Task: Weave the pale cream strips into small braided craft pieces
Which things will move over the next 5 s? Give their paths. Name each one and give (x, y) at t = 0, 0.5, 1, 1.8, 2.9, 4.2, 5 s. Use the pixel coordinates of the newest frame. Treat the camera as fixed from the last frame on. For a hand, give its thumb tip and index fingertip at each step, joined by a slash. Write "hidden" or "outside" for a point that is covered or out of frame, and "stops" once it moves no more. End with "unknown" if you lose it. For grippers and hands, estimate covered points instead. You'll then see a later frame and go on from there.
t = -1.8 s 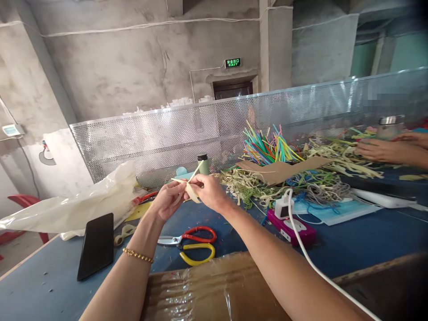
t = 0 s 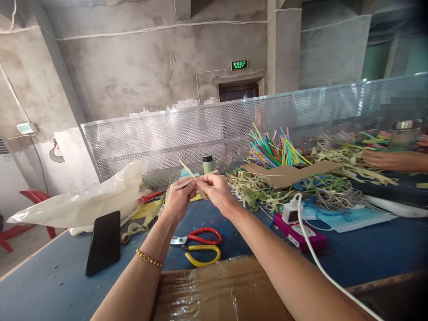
pale cream woven strips: (197, 178) (195, 179) (200, 182) (199, 183) (201, 183) (203, 185) (202, 189)
left hand: (200, 181)/(199, 187) (199, 181)/(195, 186) (201, 181)/(197, 191) (201, 183)/(196, 189) (201, 185)/(204, 192) (206, 186)/(210, 190) (208, 190)/(207, 194)
right hand: (195, 182)/(196, 186) (193, 182)/(193, 189) (201, 176)/(202, 180) (201, 178)/(202, 182) (201, 181)/(204, 183) stops

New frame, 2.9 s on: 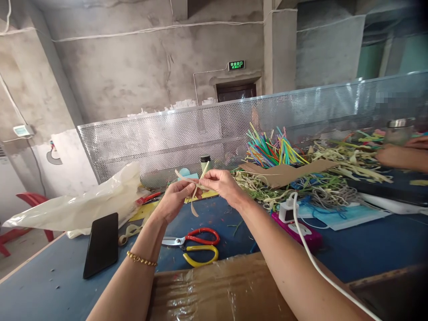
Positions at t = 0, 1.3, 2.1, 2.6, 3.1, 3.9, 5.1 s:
pale cream woven strips: (198, 184) (200, 186) (199, 190) (201, 192) stops
left hand: (198, 186)/(201, 193) (203, 187)/(208, 191) (205, 190)/(205, 194) stops
right hand: (198, 182)/(202, 184) (200, 181)/(203, 184) (200, 183)/(204, 184) (200, 182)/(206, 184) (201, 180)/(210, 180) (197, 181)/(210, 182) (200, 179)/(205, 180)

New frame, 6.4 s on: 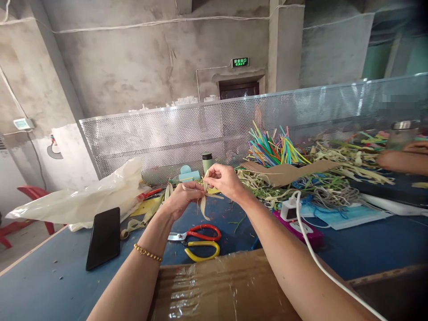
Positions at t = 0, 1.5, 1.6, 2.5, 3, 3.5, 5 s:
pale cream woven strips: (205, 192) (193, 180) (194, 180) (191, 182) (194, 179) stops
left hand: (207, 194)/(205, 193) (198, 187)/(201, 179) (196, 188)/(201, 179) (197, 183)/(193, 180) (199, 180)/(193, 178) (195, 175)/(194, 179) (198, 181)/(192, 185)
right hand: (203, 179)/(207, 179) (196, 186)/(198, 185) (198, 184)/(198, 183) (197, 182)/(191, 177) (199, 180)/(193, 177) (200, 179)/(199, 185) (197, 179)/(198, 183)

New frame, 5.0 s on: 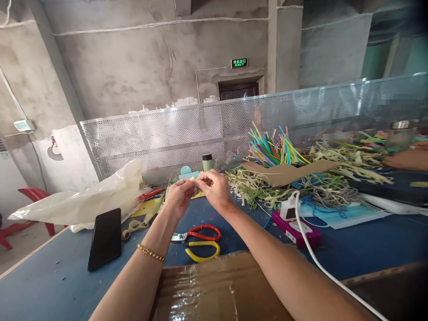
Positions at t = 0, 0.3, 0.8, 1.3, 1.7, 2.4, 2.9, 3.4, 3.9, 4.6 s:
left hand: (198, 182)/(192, 186) (198, 181)/(193, 184) (200, 180)/(197, 182) (195, 179)/(191, 181) (191, 178)/(185, 179) (199, 182)/(194, 181) (197, 181)/(197, 183) stops
right hand: (197, 180)/(198, 183) (198, 179)/(200, 181) (200, 177)/(200, 182) (195, 183)/(198, 187) (193, 184)/(194, 185) (200, 178)/(199, 181) (198, 180)/(202, 184) (199, 183)/(203, 186) (198, 187)/(200, 190) (198, 190)/(202, 193)

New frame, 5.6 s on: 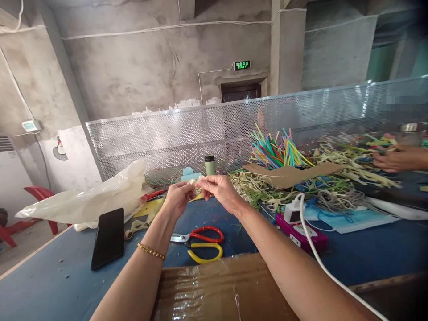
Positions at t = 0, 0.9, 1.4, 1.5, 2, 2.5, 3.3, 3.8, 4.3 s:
pale cream woven strips: (195, 183) (197, 182) (198, 179) (198, 179) (198, 181) (200, 181) (205, 189) (208, 192) (209, 189)
left hand: (199, 186)/(196, 188) (198, 184)/(195, 183) (198, 182)/(196, 181) (199, 182)/(197, 182) (201, 182)/(198, 180) (205, 182)/(201, 182) (207, 196)/(205, 197) (214, 197)/(212, 201) (212, 186)/(213, 199)
right hand: (198, 182)/(197, 188) (202, 176)/(201, 180) (201, 175)/(204, 180) (202, 174)/(204, 178) (200, 178)/(203, 181) (199, 177)/(205, 181) (205, 180)/(206, 184) stops

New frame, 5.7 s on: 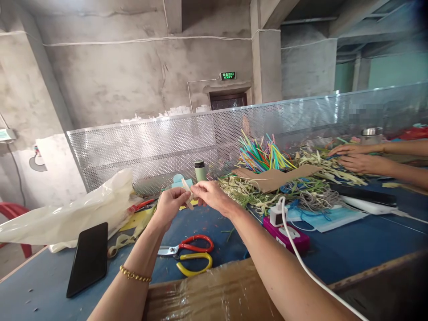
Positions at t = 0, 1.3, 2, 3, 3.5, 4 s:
left hand: (193, 192)/(190, 199) (191, 194)/(189, 199) (187, 191)/(186, 193) (186, 193)/(182, 195) (190, 197)/(185, 199) (191, 197)/(189, 199)
right hand: (188, 189)/(192, 197) (187, 190)/(189, 193) (186, 192)/(191, 197) (189, 193)/(187, 193) (194, 179)/(195, 187) (190, 183)/(193, 192)

